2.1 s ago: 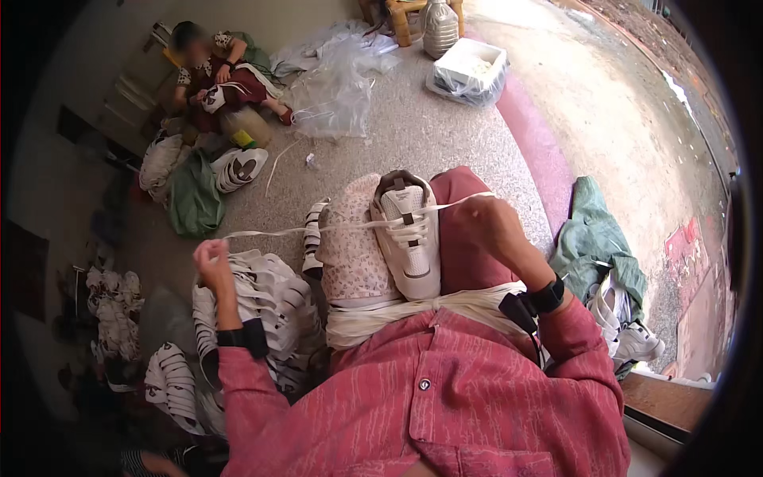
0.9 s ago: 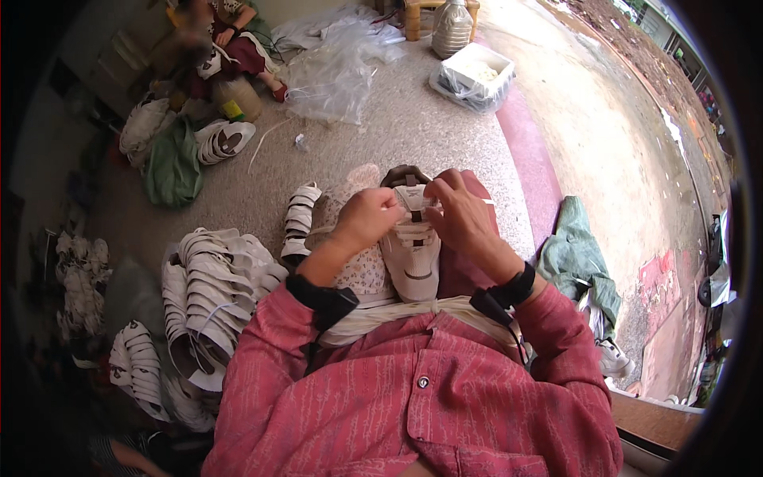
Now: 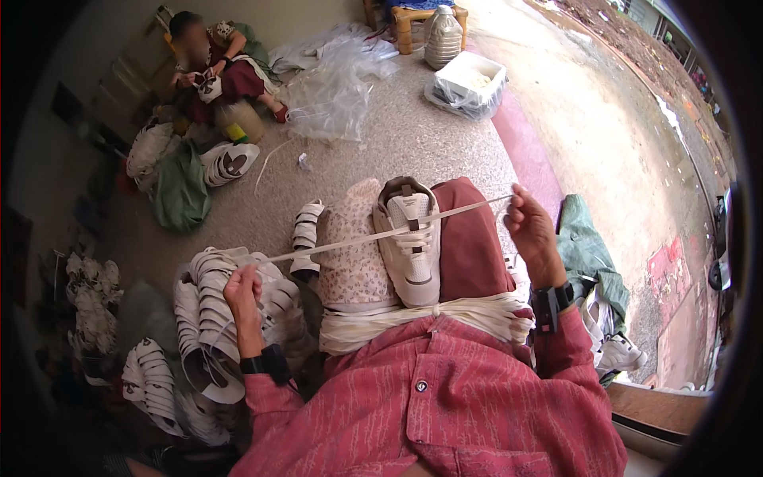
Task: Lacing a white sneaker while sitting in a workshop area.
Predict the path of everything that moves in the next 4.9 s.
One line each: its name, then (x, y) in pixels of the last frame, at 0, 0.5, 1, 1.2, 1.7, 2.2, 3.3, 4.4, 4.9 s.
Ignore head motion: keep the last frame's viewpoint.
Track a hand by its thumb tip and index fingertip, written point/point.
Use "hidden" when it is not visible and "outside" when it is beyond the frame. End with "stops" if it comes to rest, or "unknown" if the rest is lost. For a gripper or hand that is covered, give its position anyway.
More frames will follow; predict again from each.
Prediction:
left hand: (251, 266)/(254, 270) (220, 260)/(226, 254) (267, 225)/(273, 225) (352, 229)/(351, 226) (384, 227)/(376, 231) (388, 228)/(379, 229) (386, 233)/(383, 217) (394, 223)/(388, 227) (422, 220)/(421, 215)
right hand: (523, 190)/(514, 186) (571, 229)/(565, 225) (595, 216)/(592, 213) (567, 211)/(563, 211) (446, 221)/(446, 225) (446, 218)/(446, 226) (403, 224)/(400, 216) (513, 130)/(506, 127) (439, 229)/(432, 210)

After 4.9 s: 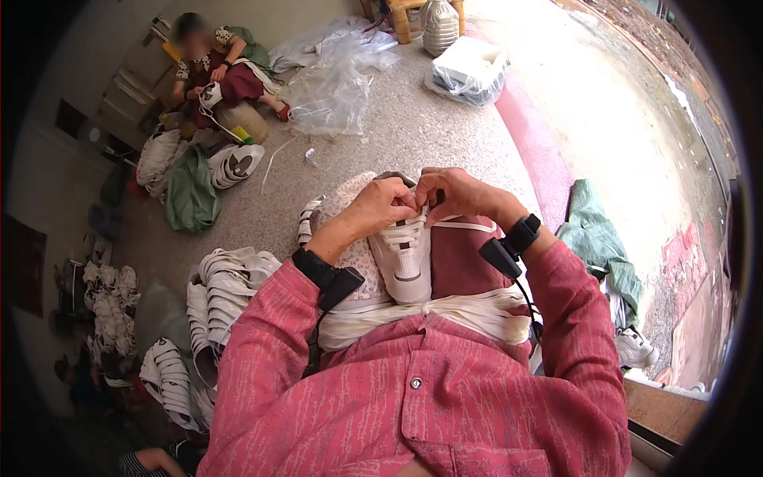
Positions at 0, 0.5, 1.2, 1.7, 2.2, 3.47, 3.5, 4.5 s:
left hand: (412, 215)/(411, 210) (389, 190)/(384, 187) (372, 235)/(370, 219) (390, 246)/(380, 239) (395, 212)/(391, 199) (374, 203)/(376, 198) (367, 202)/(369, 199) (285, 201)/(292, 191)
right hand: (429, 223)/(422, 204) (435, 206)/(426, 202) (436, 225)/(427, 215) (431, 236)/(446, 230) (418, 168)/(432, 198) (413, 166)/(416, 177) (417, 167)/(422, 177) (517, 166)/(504, 165)

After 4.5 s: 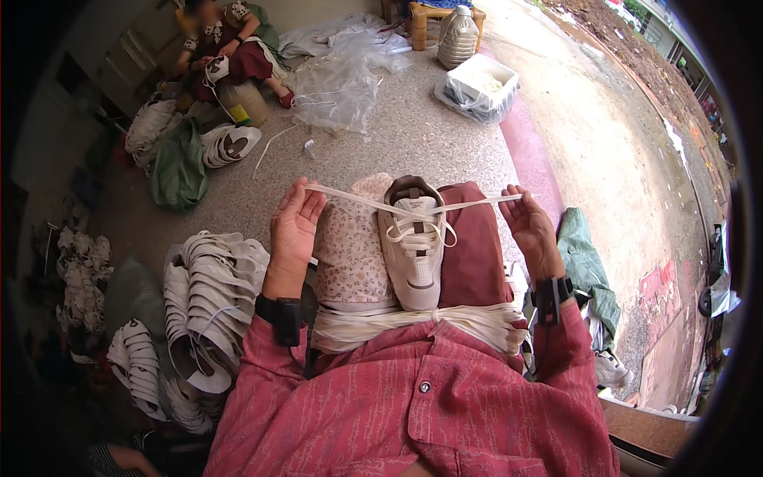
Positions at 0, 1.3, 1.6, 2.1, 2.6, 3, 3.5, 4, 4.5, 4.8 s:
left hand: (297, 189)/(304, 179) (381, 221)/(377, 223) (379, 220)/(375, 223) (383, 220)/(379, 224) (384, 213)/(380, 218) (381, 246)/(374, 233) (402, 216)/(395, 214) (431, 212)/(427, 210) (350, 205)/(352, 198) (360, 208)/(373, 192)
right hand: (528, 189)/(516, 186) (446, 218)/(452, 225) (453, 211)/(464, 225) (446, 194)/(443, 192) (404, 215)/(398, 209) (404, 213)/(404, 212) (456, 204)/(455, 210) (447, 218)/(451, 224) (457, 206)/(447, 199) (461, 219)/(444, 214)

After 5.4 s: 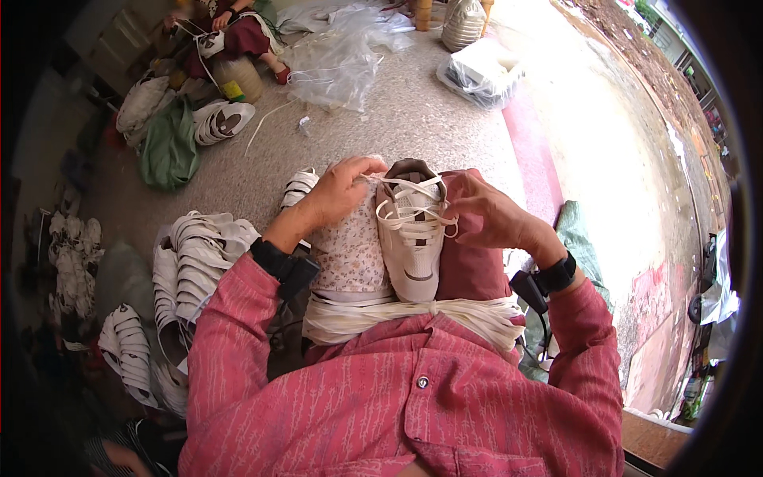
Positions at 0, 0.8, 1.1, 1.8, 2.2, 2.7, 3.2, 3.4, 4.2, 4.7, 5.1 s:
white sneaker upper: (411, 231) (417, 219) (342, 162) (338, 164) (382, 203) (385, 260) hidden hidden hidden hidden hidden
white shoelace: (415, 210) (402, 202) (301, 149) (300, 151) (340, 191) (377, 227) hidden hidden hidden hidden hidden
white sneaker upper: hidden hidden (410, 238) (423, 236) (586, 248) (433, 215) (409, 240) (397, 237) (408, 229) (417, 231) (417, 231)
white shoelace: hidden hidden hidden hidden hidden hidden hidden hidden hidden (471, 271) (456, 230)
left hand: (362, 185)/(383, 169) (399, 162)/(409, 158) (317, 149)/(333, 147) (321, 128)/(354, 129) (364, 139)/(396, 151) (406, 186)/(406, 176) (407, 173)/(411, 164) (388, 155)/(392, 152) (405, 164)/(402, 156) (466, 265)/(472, 246) (273, 272)/(298, 300)
right hand: (461, 234)/(452, 220) (432, 132)/(409, 165) (427, 145)/(411, 170) (438, 194)/(422, 174) (574, 181)/(556, 160) (450, 160)/(436, 150) (404, 172)/(399, 158) (400, 157)/(396, 155) (473, 294)/(475, 292) (493, 262)/(489, 267) (575, 204)/(578, 201)

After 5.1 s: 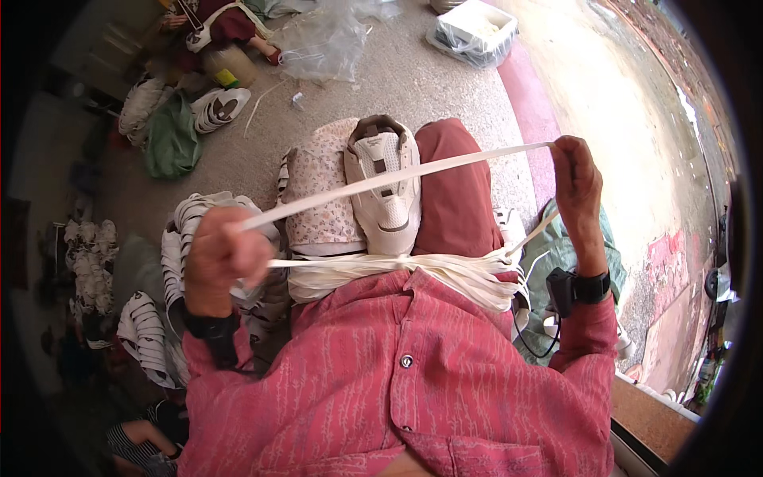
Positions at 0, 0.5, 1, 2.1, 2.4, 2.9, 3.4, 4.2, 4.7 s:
white shoelace: (399, 175) (356, 225) (397, 235) (373, 239) (373, 239) (374, 237) (372, 239) (350, 200) (380, 201)
left hand: (222, 228)/(246, 253) (138, 236)/(142, 226) (158, 259)/(159, 251) (382, 205)/(385, 190) (385, 206)/(387, 197) (387, 204)/(386, 196) (378, 208)/(373, 186) (198, 213)/(194, 212) (216, 183)/(227, 165)
right hand: (558, 149)/(561, 145) (529, 213)/(532, 242) (640, 197)/(636, 194) (412, 198)/(411, 193) (410, 199)/(408, 194) (409, 203)/(400, 196) (402, 198)/(391, 190) (440, 209)/(439, 200) (648, 202)/(647, 192)

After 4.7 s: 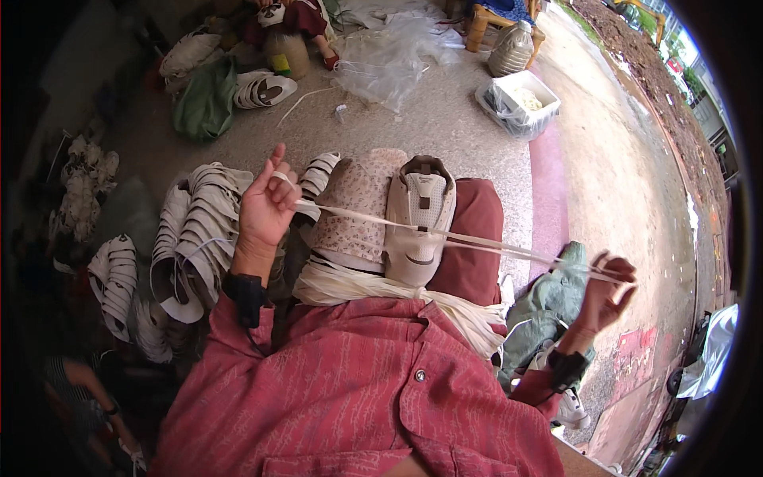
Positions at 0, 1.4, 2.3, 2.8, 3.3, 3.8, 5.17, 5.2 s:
white shoelace: (427, 231) (433, 237) (432, 238) (435, 242) (440, 242) (440, 238) (414, 236) (414, 236)
left hand: (266, 158)/(284, 146) (423, 217)/(430, 212) (432, 226)/(435, 224) (430, 230)/(437, 225) (431, 225)/(433, 222) (432, 226)/(439, 220) (404, 233)/(399, 233) (404, 233)/(399, 233)
right hand: (635, 288)/(637, 280) (452, 242)/(453, 243) (446, 244)/(449, 244) (445, 234)/(451, 228) (443, 235)/(449, 222) (443, 235)/(451, 225) (435, 225)/(425, 234) (435, 224)/(425, 233)

